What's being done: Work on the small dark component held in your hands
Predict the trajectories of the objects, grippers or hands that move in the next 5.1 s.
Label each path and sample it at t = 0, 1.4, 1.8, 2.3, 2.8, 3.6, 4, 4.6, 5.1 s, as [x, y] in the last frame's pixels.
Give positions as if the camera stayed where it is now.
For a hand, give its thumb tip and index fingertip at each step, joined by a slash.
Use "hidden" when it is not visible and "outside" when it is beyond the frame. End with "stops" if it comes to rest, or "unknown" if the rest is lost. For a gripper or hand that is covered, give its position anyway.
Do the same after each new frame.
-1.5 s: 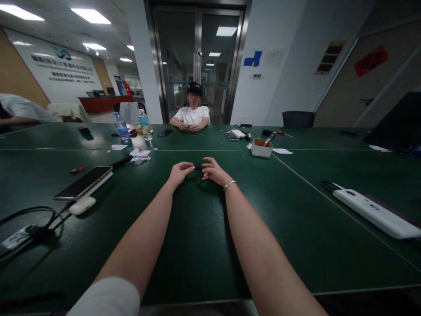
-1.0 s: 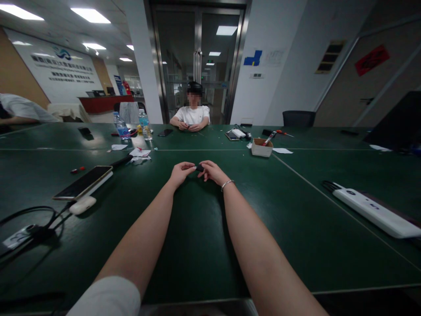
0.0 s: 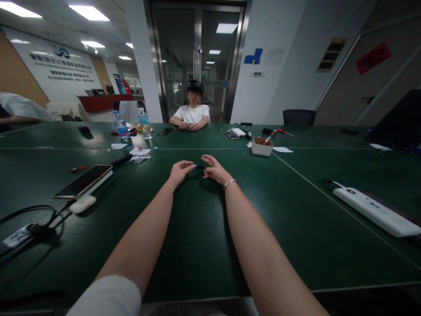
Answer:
left hand: [196, 167]/[193, 164] [197, 165]/[194, 169] [195, 165]/[193, 171] [194, 164]/[192, 174] [193, 165]/[190, 175] [195, 165]/[194, 164] stops
right hand: [202, 167]/[202, 158] [200, 168]/[200, 164] stops

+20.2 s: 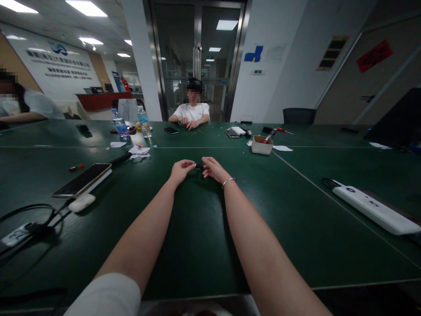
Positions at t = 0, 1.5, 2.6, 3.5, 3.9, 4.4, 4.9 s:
left hand: [196, 166]/[194, 163] [195, 164]/[193, 162] [195, 164]/[193, 163] [195, 166]/[194, 162] [194, 163]/[193, 169] stops

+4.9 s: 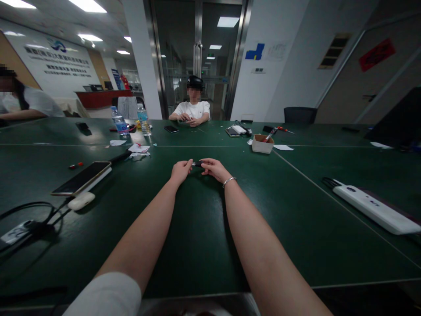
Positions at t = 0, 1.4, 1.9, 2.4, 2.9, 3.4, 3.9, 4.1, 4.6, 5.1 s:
left hand: [192, 159]/[191, 170] [194, 161]/[192, 167] [195, 162]/[193, 162] [194, 163]/[193, 161] [193, 163]/[194, 161] [193, 163]/[194, 161] [193, 161]/[193, 162] [195, 163]/[194, 162] [196, 163]/[194, 165] [194, 161]/[193, 166]

